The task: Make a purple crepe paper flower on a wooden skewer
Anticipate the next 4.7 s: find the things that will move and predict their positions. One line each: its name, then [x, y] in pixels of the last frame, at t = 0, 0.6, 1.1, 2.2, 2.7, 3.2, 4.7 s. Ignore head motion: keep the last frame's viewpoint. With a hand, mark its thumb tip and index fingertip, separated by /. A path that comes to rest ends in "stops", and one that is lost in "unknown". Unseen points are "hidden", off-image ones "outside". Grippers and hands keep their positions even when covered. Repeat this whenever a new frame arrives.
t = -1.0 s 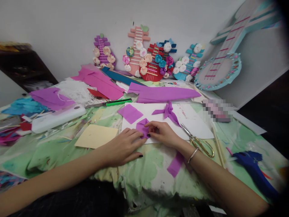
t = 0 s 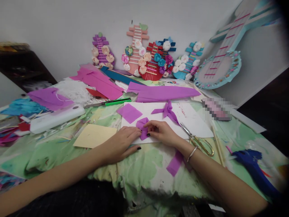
left hand: [139, 147]/[144, 136] [140, 151]/[146, 137] [139, 152]/[147, 137] [138, 157]/[146, 140] [139, 156]/[146, 140] [137, 158]/[144, 143] [139, 134]/[142, 130]
right hand: [150, 133]/[143, 128] [149, 133]/[143, 129] [149, 133]/[144, 129] [149, 133]/[143, 130] [148, 134]/[142, 127] [150, 133]/[142, 128] [151, 143]/[143, 144]

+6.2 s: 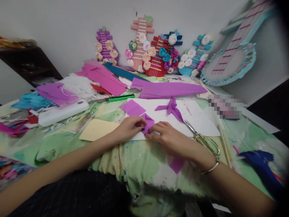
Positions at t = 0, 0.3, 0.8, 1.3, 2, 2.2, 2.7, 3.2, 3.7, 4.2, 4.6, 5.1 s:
left hand: [142, 127]/[147, 126] [142, 129]/[147, 126] [140, 126]/[145, 120] [141, 131]/[142, 127] [136, 127]/[142, 122] [138, 134]/[146, 129] [141, 140]/[147, 132] [141, 127]/[143, 128] [141, 128]/[144, 127] [142, 129]/[143, 130] [141, 127]/[142, 129] [142, 126]/[141, 128]
right hand: [155, 141]/[145, 138] [155, 141]/[146, 138] [155, 140]/[146, 137] [161, 134]/[155, 136] [154, 137]/[147, 132] [153, 137]/[147, 135] [154, 135]/[146, 134] [159, 126]/[153, 123] [157, 127]/[155, 129] stops

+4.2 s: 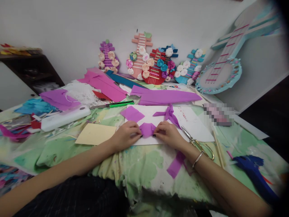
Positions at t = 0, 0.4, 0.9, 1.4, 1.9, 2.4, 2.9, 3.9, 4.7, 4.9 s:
left hand: [141, 134]/[142, 136] [140, 133]/[141, 134] [141, 132]/[139, 134] [141, 132]/[139, 134] [140, 132]/[139, 134] [142, 132]/[145, 132] [144, 139]/[147, 135] [141, 147]/[141, 135] [141, 144]/[140, 132] [141, 143]/[141, 129]
right hand: [155, 134]/[154, 134] [156, 134]/[155, 135] [156, 134]/[155, 135] [155, 133]/[156, 135] [155, 134]/[155, 135] [154, 136]/[149, 136] [152, 140]/[149, 140] [158, 141]/[155, 143] [153, 145]/[148, 142] [153, 146]/[148, 139]

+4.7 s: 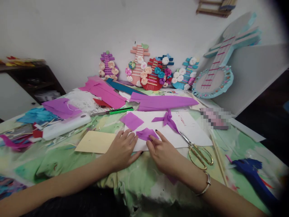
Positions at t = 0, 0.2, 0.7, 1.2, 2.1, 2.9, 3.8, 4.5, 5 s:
folded purple crepe paper piece: [147, 134] [147, 134] [146, 142] [149, 140] [143, 137] stops
left hand: [140, 151]/[139, 138] [140, 149]/[140, 135] [138, 144]/[141, 132] [140, 144]/[138, 132] [135, 140]/[137, 142] [134, 139]/[137, 140] [135, 137]/[135, 140] [134, 138]/[134, 140] [135, 139]/[140, 140]
right hand: [152, 151]/[148, 148] [152, 152]/[147, 145] [161, 132]/[152, 126] [154, 134]/[153, 135] [150, 139]/[147, 141] [151, 139]/[148, 139] [152, 139]/[151, 141] [151, 140]/[151, 140] [151, 140]/[145, 141]

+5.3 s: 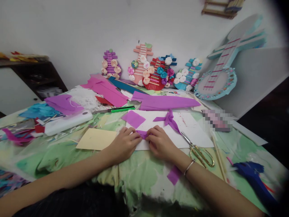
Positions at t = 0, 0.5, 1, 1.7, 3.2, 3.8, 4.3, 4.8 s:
folded purple crepe paper piece: [142, 134] [144, 134] [143, 135] [148, 138] [152, 133] [152, 132] stops
left hand: [137, 142]/[142, 140] [136, 143]/[141, 141] [132, 145]/[137, 142] [145, 136]/[140, 135] [146, 133]/[149, 131] [145, 134]/[148, 132] [146, 132]/[149, 131] [145, 132]/[149, 129]
right hand: [150, 143]/[146, 142] [151, 142]/[147, 143] [152, 143]/[150, 144] [149, 138]/[149, 127] [158, 134]/[156, 131] [158, 135]/[158, 132] [161, 130]/[160, 131] [159, 128]/[161, 130]

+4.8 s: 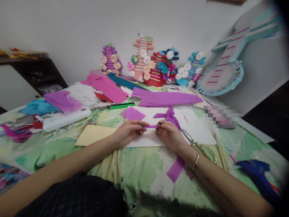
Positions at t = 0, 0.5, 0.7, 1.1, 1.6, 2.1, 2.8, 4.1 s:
folded purple crepe paper piece: [151, 127] [152, 127] [153, 128] [148, 134] [151, 134] [150, 134] [147, 138] [148, 137]
left hand: [144, 128]/[148, 125] [144, 127]/[146, 125] [143, 127]/[145, 125] [148, 137]/[149, 129] [147, 133]/[147, 126] [149, 134]/[147, 126] [149, 134]/[146, 132] [150, 135]/[148, 133]
right hand: [159, 125]/[161, 126] [161, 126]/[162, 126] [168, 125]/[170, 127] [151, 135]/[150, 133] [152, 133]/[150, 133] [151, 133]/[152, 134] [156, 132]/[150, 132] [152, 134]/[152, 133]

